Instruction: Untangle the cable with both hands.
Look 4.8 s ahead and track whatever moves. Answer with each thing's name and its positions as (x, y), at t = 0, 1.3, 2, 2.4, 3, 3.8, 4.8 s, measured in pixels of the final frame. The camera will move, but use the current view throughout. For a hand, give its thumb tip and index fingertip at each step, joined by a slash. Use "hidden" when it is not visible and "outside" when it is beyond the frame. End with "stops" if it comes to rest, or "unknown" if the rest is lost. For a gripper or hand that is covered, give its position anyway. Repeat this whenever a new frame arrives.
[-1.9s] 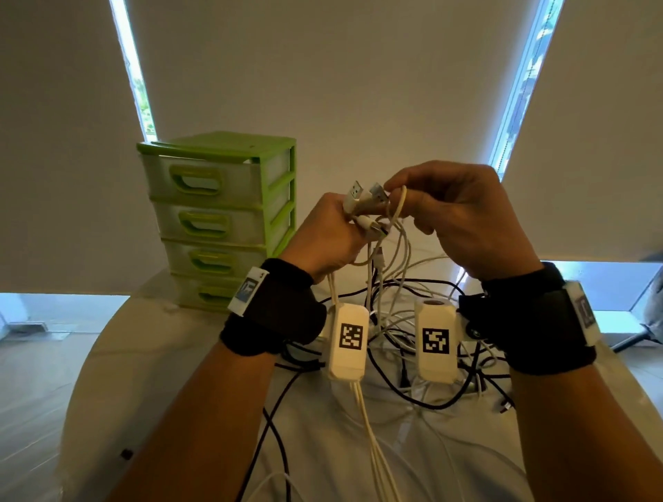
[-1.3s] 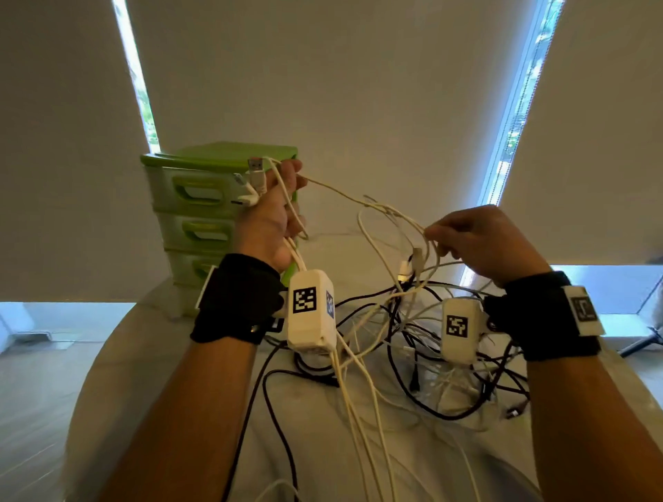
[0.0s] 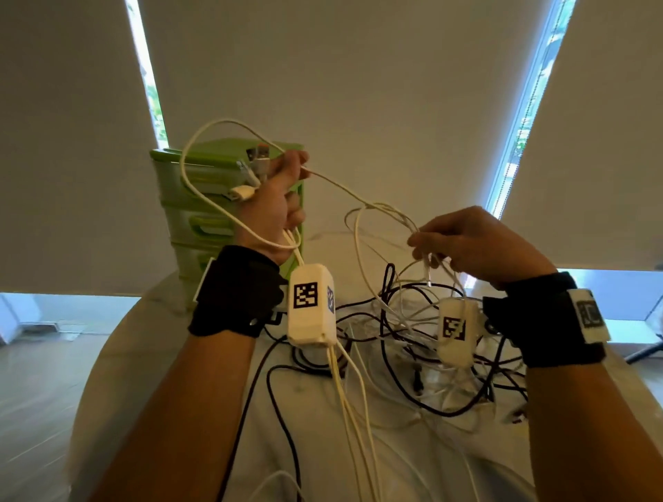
bundle of white USB cables: (269, 202) (360, 227) (302, 205) (370, 231) (253, 193) (368, 255) (414, 193)
tangle of black and white cables: (425, 331) (433, 337) (433, 337) (433, 335) (436, 337) (442, 346) (442, 346)
left hand: (291, 154)/(306, 159) (404, 202)/(406, 202) (318, 145)/(333, 153) (414, 233)/(419, 230) (262, 129)/(279, 144) (418, 225)/(433, 237) (445, 151)/(442, 189)
right hand: (410, 236)/(406, 246) (397, 224)/(392, 224) (390, 216)/(386, 213) (437, 152)/(422, 173) (437, 256)/(435, 259) (572, 149)/(561, 149) (441, 254)/(411, 222)

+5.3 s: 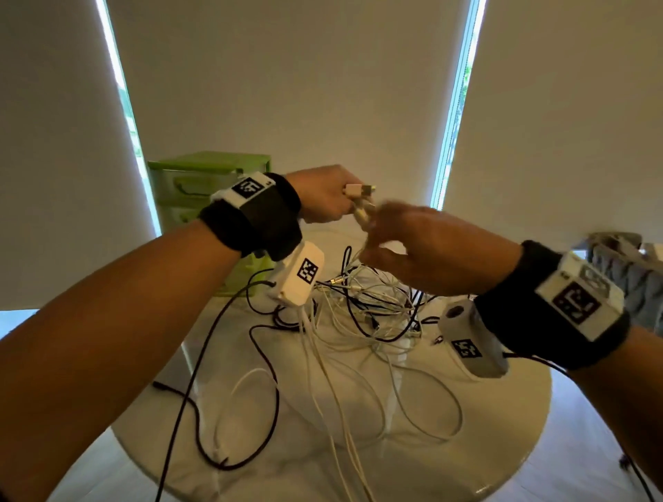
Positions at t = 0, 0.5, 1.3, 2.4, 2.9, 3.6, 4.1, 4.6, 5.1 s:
bundle of white USB cables: (347, 207) (347, 191) (338, 204) (343, 240) (384, 291) (511, 342) (511, 367) (497, 380) (530, 418)
left hand: (356, 204)/(360, 218) (364, 186)/(364, 212) (379, 209)/(353, 224) (336, 146)/(310, 184) (337, 186)/(315, 215) (541, 250)/(501, 264) (528, 266)/(479, 285) (525, 284)/(487, 304) (569, 322)/(537, 352)
right hand: (362, 256)/(361, 259) (369, 169)/(366, 152) (350, 173)/(337, 173) (372, 258)/(348, 269) (543, 378)/(547, 402) (521, 344)/(513, 312) (576, 456)/(580, 475) (538, 455)/(534, 428) (516, 388)/(496, 411)

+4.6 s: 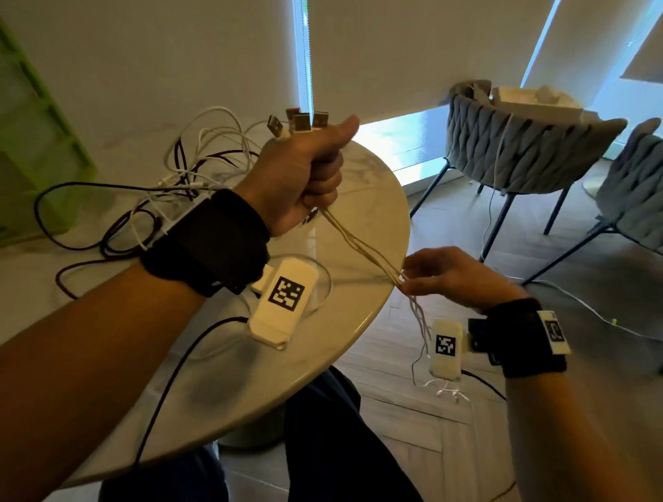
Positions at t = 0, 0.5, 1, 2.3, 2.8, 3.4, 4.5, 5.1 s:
bundle of white USB cables: (352, 240) (370, 266) (383, 216) (182, 209) (151, 228) (128, 229) (120, 236) (83, 215)
left hand: (353, 123)/(313, 157) (393, 154)/(362, 196) (355, 108)/(352, 169) (138, 101)/(149, 109) (75, 128)/(110, 132) (51, 134)/(86, 135) (127, 169)/(127, 163) (28, 130)/(59, 131)
right hand: (398, 292)/(396, 271) (360, 241)/(344, 270) (441, 254)/(433, 261) (126, 103)/(128, 72) (254, 154)/(232, 112) (222, 194)/(222, 198) outside (45, 145)/(59, 120)

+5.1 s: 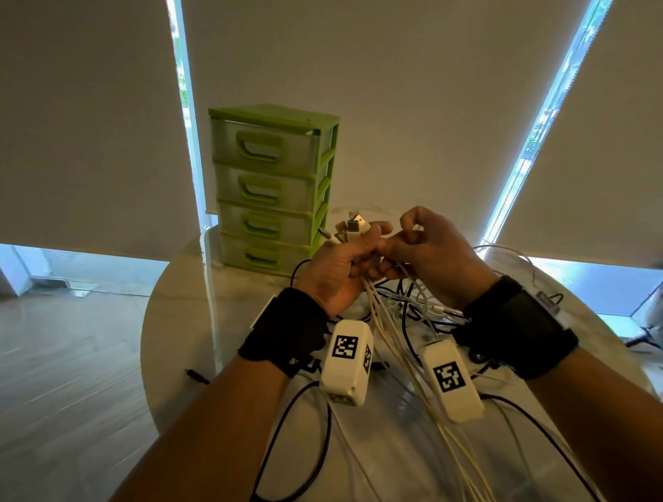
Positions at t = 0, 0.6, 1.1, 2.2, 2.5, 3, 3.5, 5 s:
bundle of white USB cables: (375, 300) (383, 306) (378, 324) (358, 310) (356, 306) (352, 302) (358, 311) (354, 316)
tangle of black and white cables: (425, 305) (425, 305) (425, 305) (425, 305) (425, 305) (432, 298) (415, 284) (421, 273)
left hand: (378, 229)/(390, 232) (381, 217)/(381, 254) (388, 279)/(365, 271) (393, 259)/(403, 259) (380, 233)/(387, 244) (379, 232)/(386, 210) (378, 232)/(385, 242) (371, 226)/(377, 222)
right hand: (379, 241)/(401, 228) (380, 221)/(361, 210) (344, 229)/(323, 238) (399, 217)/(394, 214) (389, 218)/(383, 194) (414, 244)/(416, 260) (402, 277)/(394, 240) (393, 229)/(389, 237)

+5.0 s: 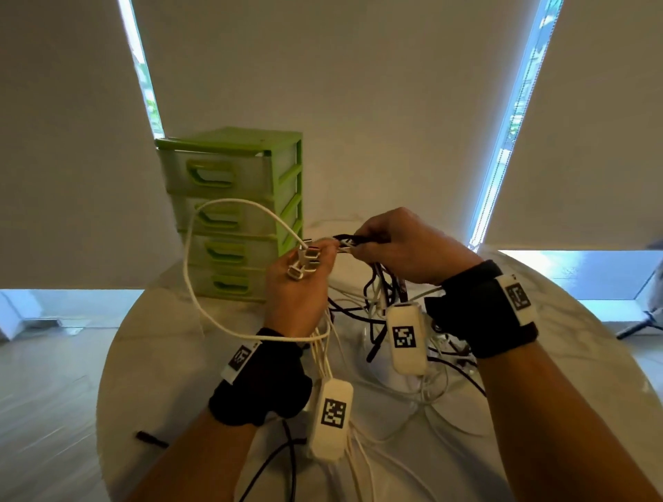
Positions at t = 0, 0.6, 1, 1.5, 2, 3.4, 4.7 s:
bundle of white USB cables: (319, 342) (279, 319) (304, 322) (324, 327) (279, 303) outside (570, 390)
tangle of black and white cables: (383, 290) (424, 265) (376, 294) (376, 294) (430, 279) (523, 362) (523, 362)
left hand: (329, 244)/(335, 239) (261, 220)/(257, 233) (295, 221)/(293, 230) (342, 237)/(351, 251) (255, 207)/(274, 223) (521, 375)/(505, 373) (557, 202)/(556, 282)
right hand: (352, 246)/(350, 253) (441, 230)/(447, 212) (330, 250)/(325, 254) (365, 258)/(364, 231) (453, 265)/(457, 245) (540, 357)/(501, 270) (543, 437)/(546, 478)

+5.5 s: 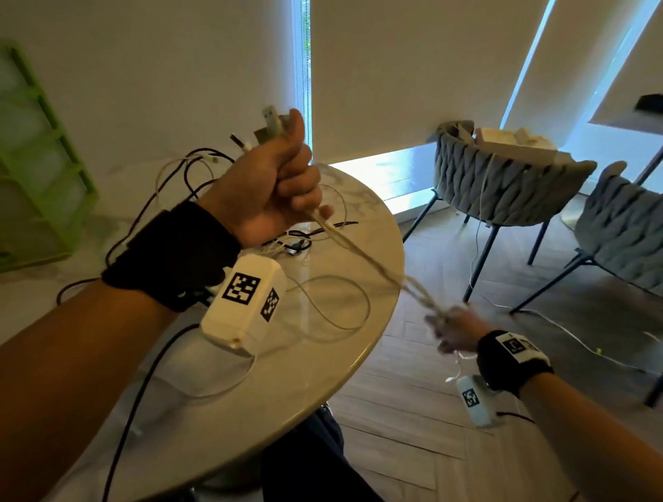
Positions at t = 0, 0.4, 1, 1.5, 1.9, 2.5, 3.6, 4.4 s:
bundle of white USB cables: (352, 248) (312, 252) (230, 268) (189, 267) (167, 280) (154, 277) (116, 266) (94, 268)
tangle of black and white cables: (264, 212) (264, 212) (264, 212) (264, 212) (264, 212) (264, 212) (207, 192) (190, 202)
left hand: (299, 114)/(281, 175) (285, 169)/(273, 172) (192, 189)/(188, 189) (160, 184)/(128, 195) (102, 160)/(114, 179) (100, 171)/(109, 187) (47, 159)/(59, 178) (25, 156)/(38, 170)
right hand: (435, 333)/(437, 336) (340, 189)/(332, 195) (135, 153)/(129, 161) (98, 157)/(106, 173) (257, 273)/(265, 257) (228, 231)/(231, 225) (198, 77)/(196, 84) (131, 126)/(136, 116)

